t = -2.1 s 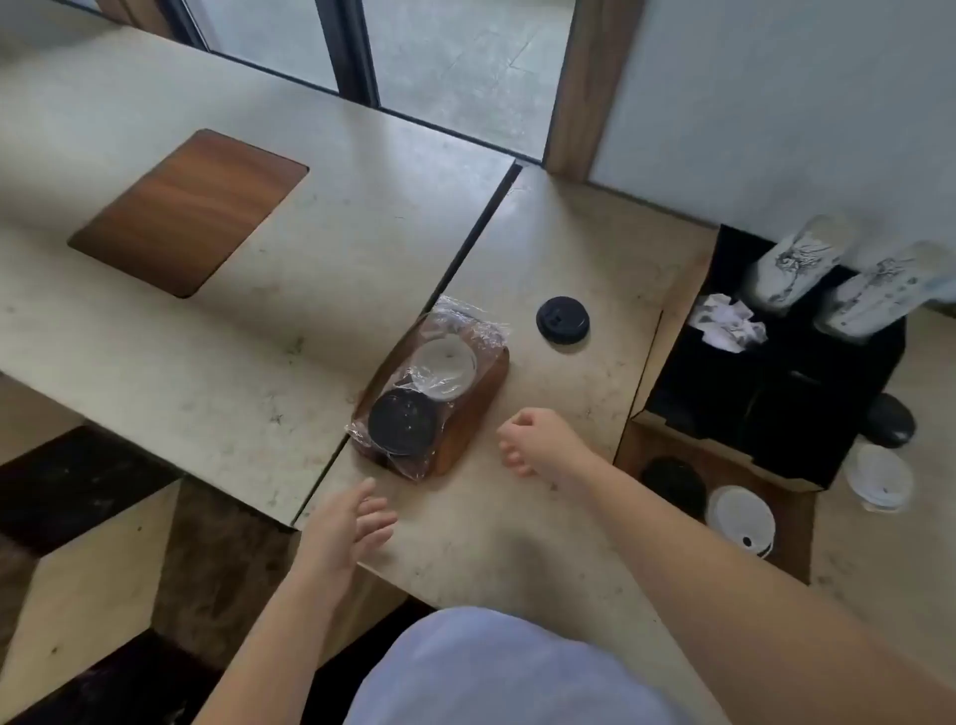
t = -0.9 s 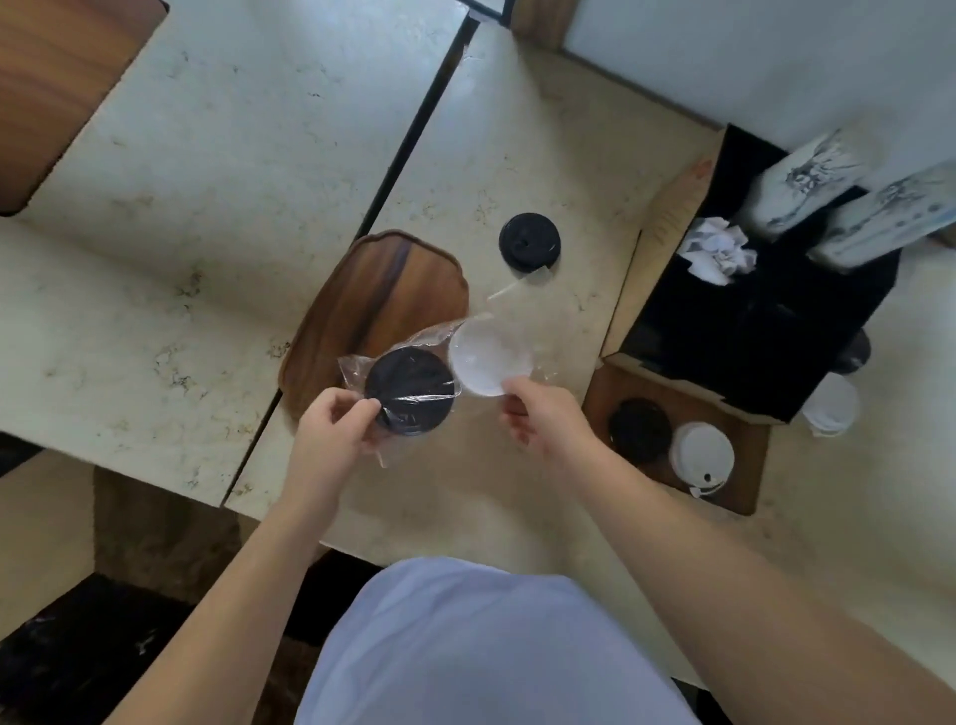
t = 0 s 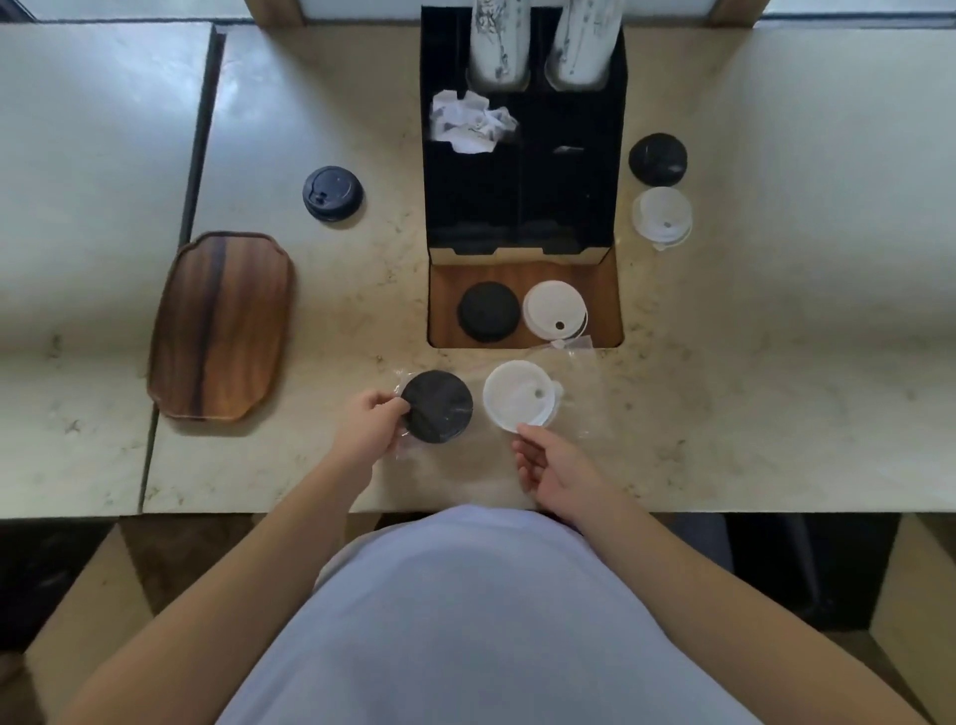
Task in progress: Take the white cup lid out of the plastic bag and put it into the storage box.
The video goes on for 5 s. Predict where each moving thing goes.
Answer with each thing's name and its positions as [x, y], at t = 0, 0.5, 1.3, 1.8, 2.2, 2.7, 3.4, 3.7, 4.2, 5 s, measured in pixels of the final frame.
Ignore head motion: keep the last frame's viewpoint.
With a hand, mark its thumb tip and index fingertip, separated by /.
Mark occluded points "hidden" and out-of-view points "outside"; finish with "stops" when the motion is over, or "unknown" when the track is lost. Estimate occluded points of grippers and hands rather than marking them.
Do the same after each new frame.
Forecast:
clear plastic bag: [496, 404] [529, 414] [551, 406] [564, 401] [572, 397] [550, 398] [532, 404] [527, 400] [521, 397] [507, 407]
white cup lid stack: [520, 396] [528, 399] [531, 395] [534, 397] [536, 395] [519, 392] [517, 402] [519, 398] [516, 394] [558, 401]
black cup lid stack: [436, 405] [424, 409] [425, 407] [420, 404] [422, 402] [410, 401] [406, 404] [407, 403] [406, 417] [443, 413]
left hand: [401, 408]/[405, 410] [500, 444]/[519, 406] [517, 430]/[532, 377] [518, 426]/[532, 359] [518, 430]/[531, 361] [508, 424]/[489, 362] [506, 432]/[491, 370] [508, 427]/[492, 366] [510, 425]/[485, 363] [441, 438]/[441, 378]
right hand: [512, 429]/[511, 441] [582, 433]/[597, 424] [599, 420]/[602, 430] [633, 412]/[631, 420] [618, 368]/[613, 361] [598, 389]/[586, 388] [581, 402]/[582, 408] [540, 401]/[551, 418] [531, 391]/[542, 399] [576, 388]/[584, 395]

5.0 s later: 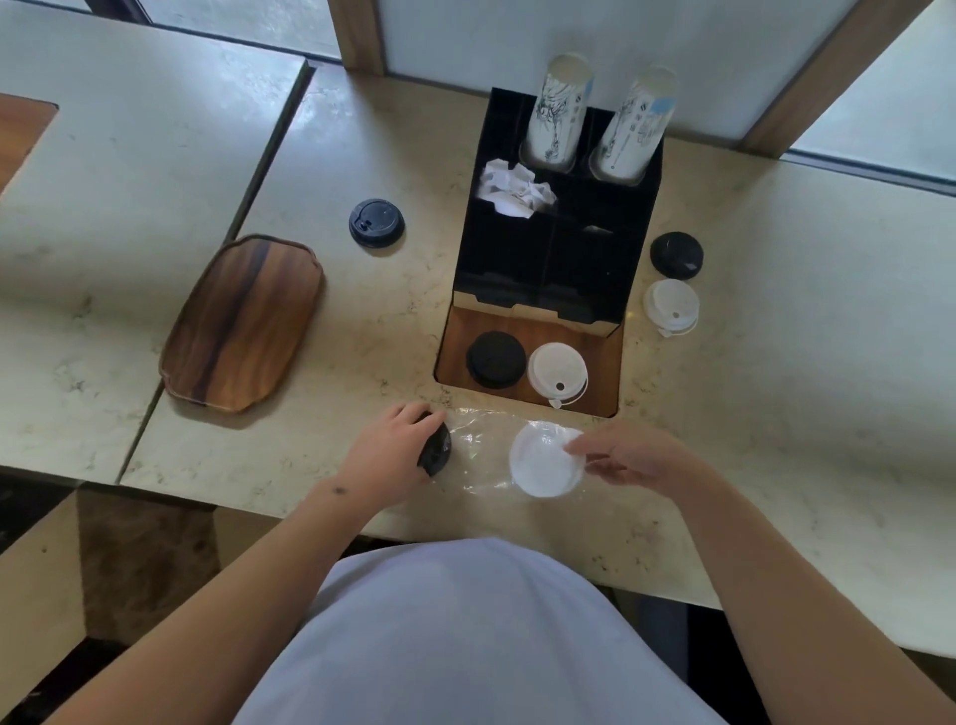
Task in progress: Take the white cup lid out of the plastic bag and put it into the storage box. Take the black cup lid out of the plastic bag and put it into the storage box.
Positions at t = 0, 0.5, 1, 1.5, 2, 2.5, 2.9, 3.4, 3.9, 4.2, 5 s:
clear plastic bag: [496, 454] [525, 447] [527, 451] [534, 447] [532, 447] [522, 438] [500, 434] [514, 459] [524, 460] [527, 452] [492, 456]
white cup lid stack: [545, 459] [611, 394] [572, 267] [568, 283] stops
black cup lid stack: [433, 447] [439, 438] [443, 428] [447, 424] [449, 424] [444, 422] [432, 431] [457, 446] [473, 448] [478, 440] [486, 461]
left hand: [426, 471]/[439, 413] [435, 450]/[451, 401] [440, 449]/[453, 399] [439, 449]/[453, 396] [443, 447]/[456, 393] [460, 441]/[434, 382] [417, 432]/[393, 435] [427, 460]/[428, 456] [444, 463]/[445, 456] [450, 437]/[451, 443] [400, 432]/[406, 442]
right hand: [565, 450]/[570, 458] [594, 368]/[619, 365] [580, 301]/[597, 273] [577, 313]/[583, 275] [588, 317]/[587, 283] [615, 444]/[606, 435] [605, 448]/[579, 445] [526, 480]/[514, 474] [503, 445]/[510, 463] [500, 439]/[514, 463] [510, 461]/[508, 458]

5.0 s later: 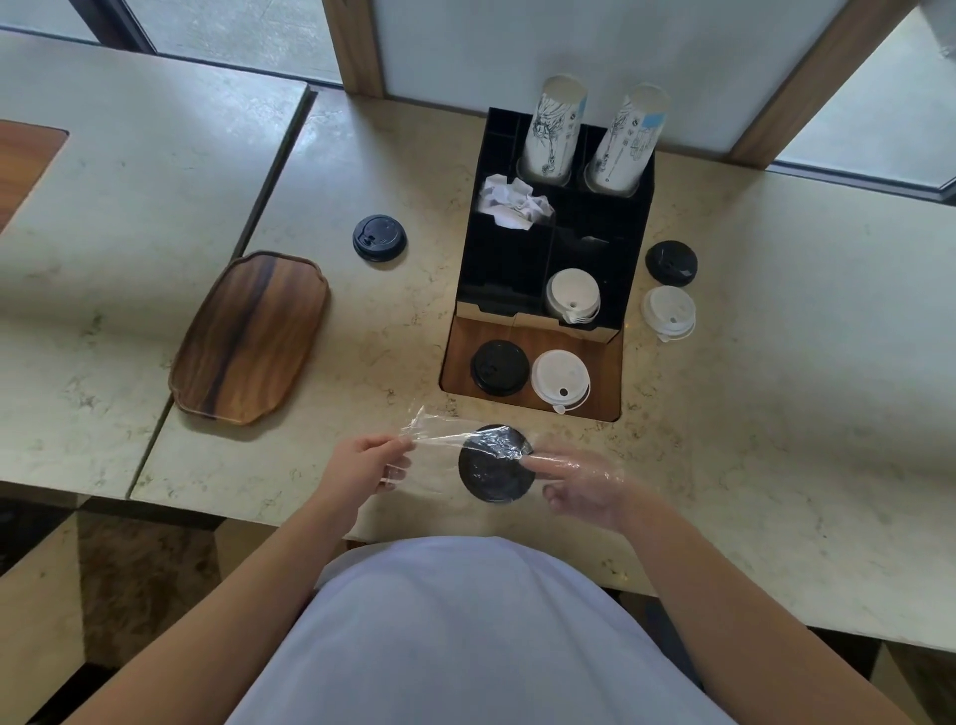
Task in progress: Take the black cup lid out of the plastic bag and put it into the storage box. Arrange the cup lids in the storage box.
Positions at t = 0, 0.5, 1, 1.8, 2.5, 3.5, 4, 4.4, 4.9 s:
clear plastic bag: [500, 460] [459, 451] [485, 470] [483, 461] [482, 455] [447, 419] [365, 391] [371, 390] [369, 372]
black cup lid stack: [496, 463] [550, 451] [541, 318] [495, 291] [498, 281] stops
left hand: [409, 438]/[415, 449] [371, 446]/[371, 453] [383, 423]/[382, 428] [386, 403]/[388, 412] [385, 406]/[389, 408] [354, 435]/[354, 441] [318, 465]/[321, 474] [310, 449]/[306, 468] [539, 393]/[523, 364]
right hand: [519, 464]/[516, 461] [561, 439]/[568, 444] [552, 325]/[561, 312] [511, 307]/[505, 259] [518, 297]/[519, 271] [540, 392]/[537, 397] [413, 300]/[405, 302] [429, 293]/[424, 280] [609, 418]/[607, 407]

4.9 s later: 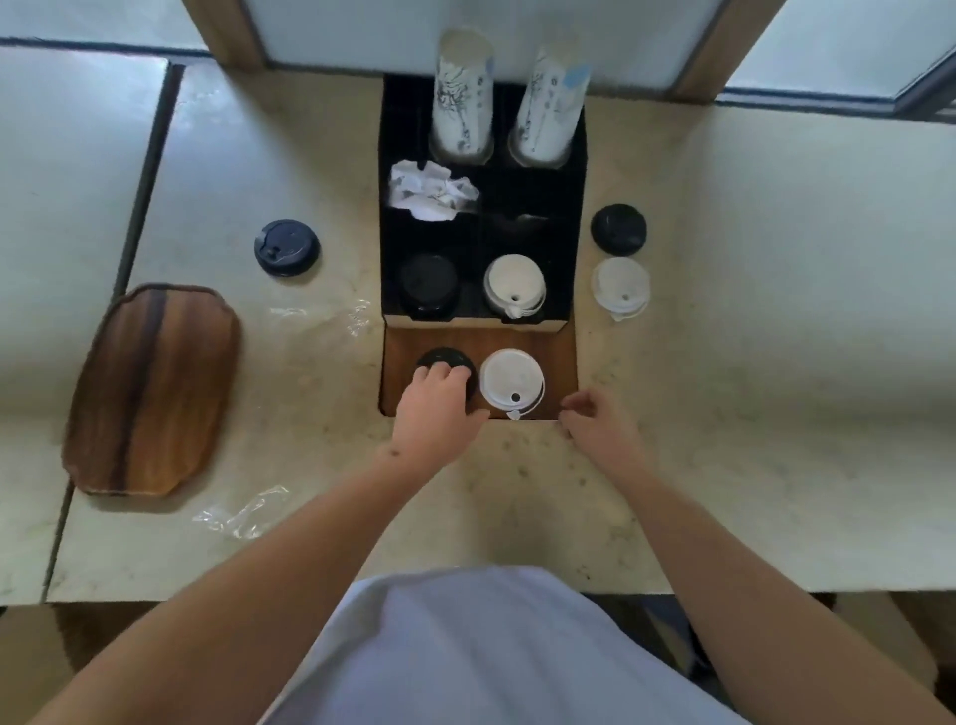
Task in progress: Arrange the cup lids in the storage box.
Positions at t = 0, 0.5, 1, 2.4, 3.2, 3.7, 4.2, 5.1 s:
white cup lid stack: [511, 381] [513, 378] [519, 382] [518, 344] [494, 369] [485, 410] [489, 392] hidden
white cup lid stack: [620, 286] [620, 286] [620, 286] [617, 282] [557, 357] [492, 402] [494, 385] [505, 268]
left hand: [485, 408]/[465, 375] [515, 410]/[481, 361] [528, 404]/[493, 357] [508, 312]/[531, 307] [486, 334]/[516, 332] [464, 371]/[498, 353] [459, 347]/[500, 335] [459, 408]/[433, 359]
right hand: [564, 420]/[561, 408] [534, 390]/[534, 374] [543, 388]/[536, 374] [606, 309]/[636, 280] [534, 390]/[567, 329] [469, 444]/[518, 362] [467, 427]/[508, 356] [497, 299]/[526, 236]

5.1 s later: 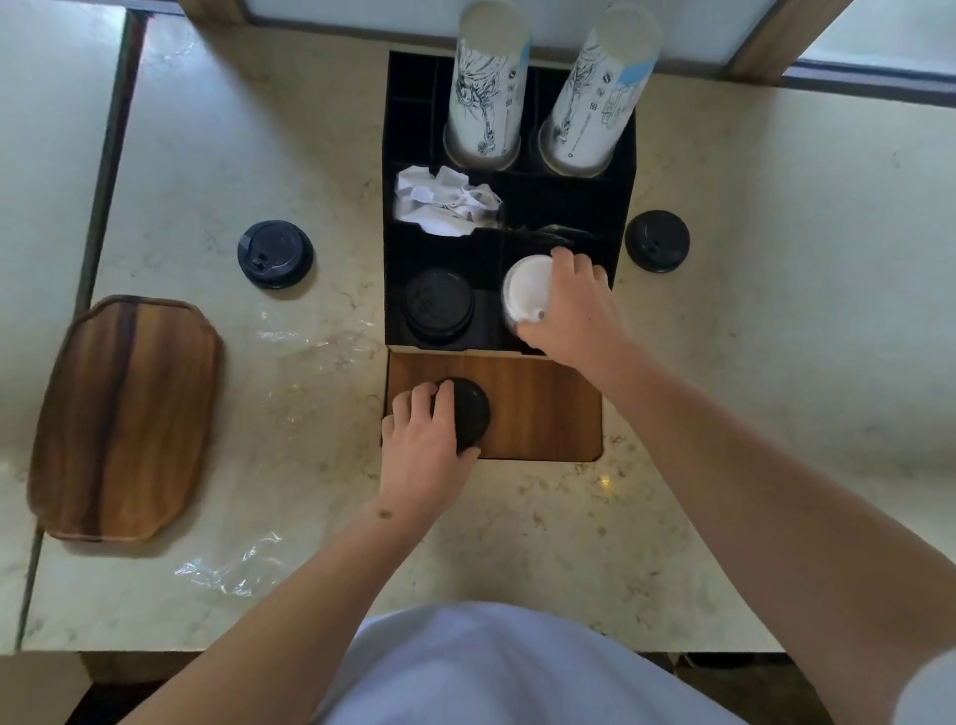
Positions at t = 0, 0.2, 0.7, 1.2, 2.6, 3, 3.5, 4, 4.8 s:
black cup lid stack: [460, 413] [460, 413] [460, 413] [460, 413] [509, 465] [523, 416] [526, 363] [511, 384] [477, 491]
black cup lid stack: [657, 241] [657, 241] [657, 241] [657, 241] [657, 241] [657, 241] [648, 236] [622, 295] [488, 491]
left hand: [472, 449]/[445, 391] [471, 447]/[443, 387] [472, 450]/[441, 385] [471, 452]/[443, 387] [498, 399]/[557, 434] [517, 364]/[558, 366] [513, 316]/[558, 320] [505, 335]/[550, 345] [476, 430]/[529, 441]
right hand: [520, 328]/[557, 255] [520, 326]/[550, 258] [526, 333]/[549, 270] [511, 335]/[554, 272] [525, 450]/[509, 424] [591, 337]/[599, 324] [620, 258]/[681, 214] [585, 324]/[635, 263] [467, 563]/[487, 426]

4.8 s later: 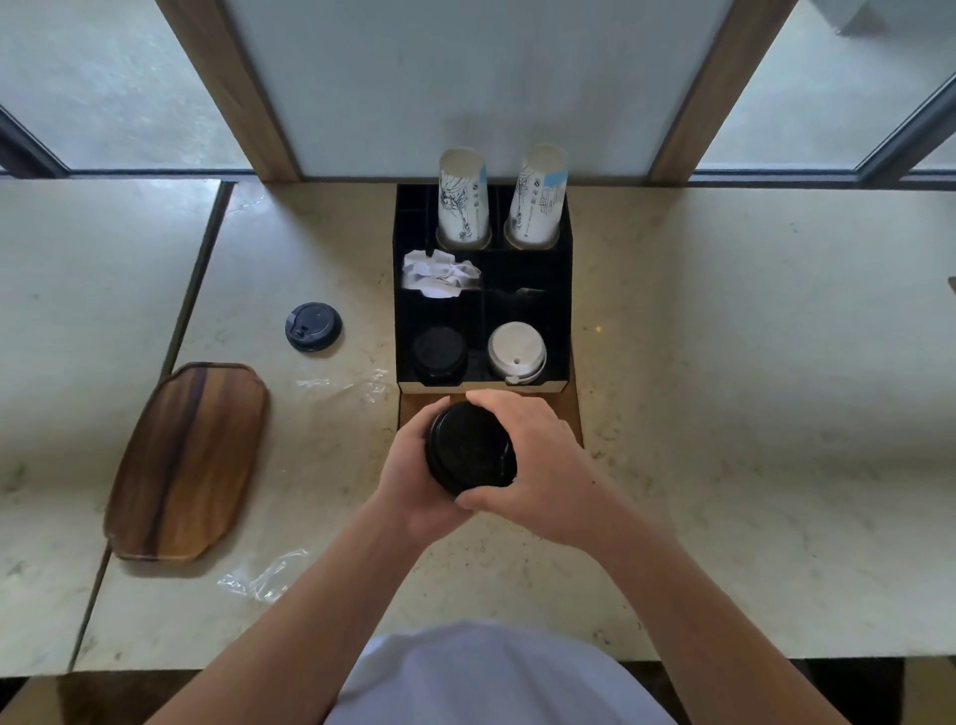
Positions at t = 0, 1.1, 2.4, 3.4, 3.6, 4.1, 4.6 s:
black cup lid stack: [465, 454] [285, 446] [330, 492] hidden hidden hidden hidden
black cup lid stack: [471, 445] [280, 433] [339, 481] hidden hidden hidden hidden
black cup lid stack: [314, 327] [314, 327] [378, 453] [421, 491] [430, 470] [427, 423] [454, 373]
left hand: [460, 404]/[501, 412] [255, 420]/[284, 393] [336, 414]/[403, 427] [380, 429]/[455, 470] [393, 410]/[456, 435] [405, 361]/[459, 393] [410, 352]/[453, 368]
right hand: [456, 496]/[466, 395] [293, 339]/[315, 313] [371, 504]/[311, 416] [434, 546]/[368, 463] [410, 520]/[387, 409] [423, 458]/[404, 371] [430, 387]/[455, 338]

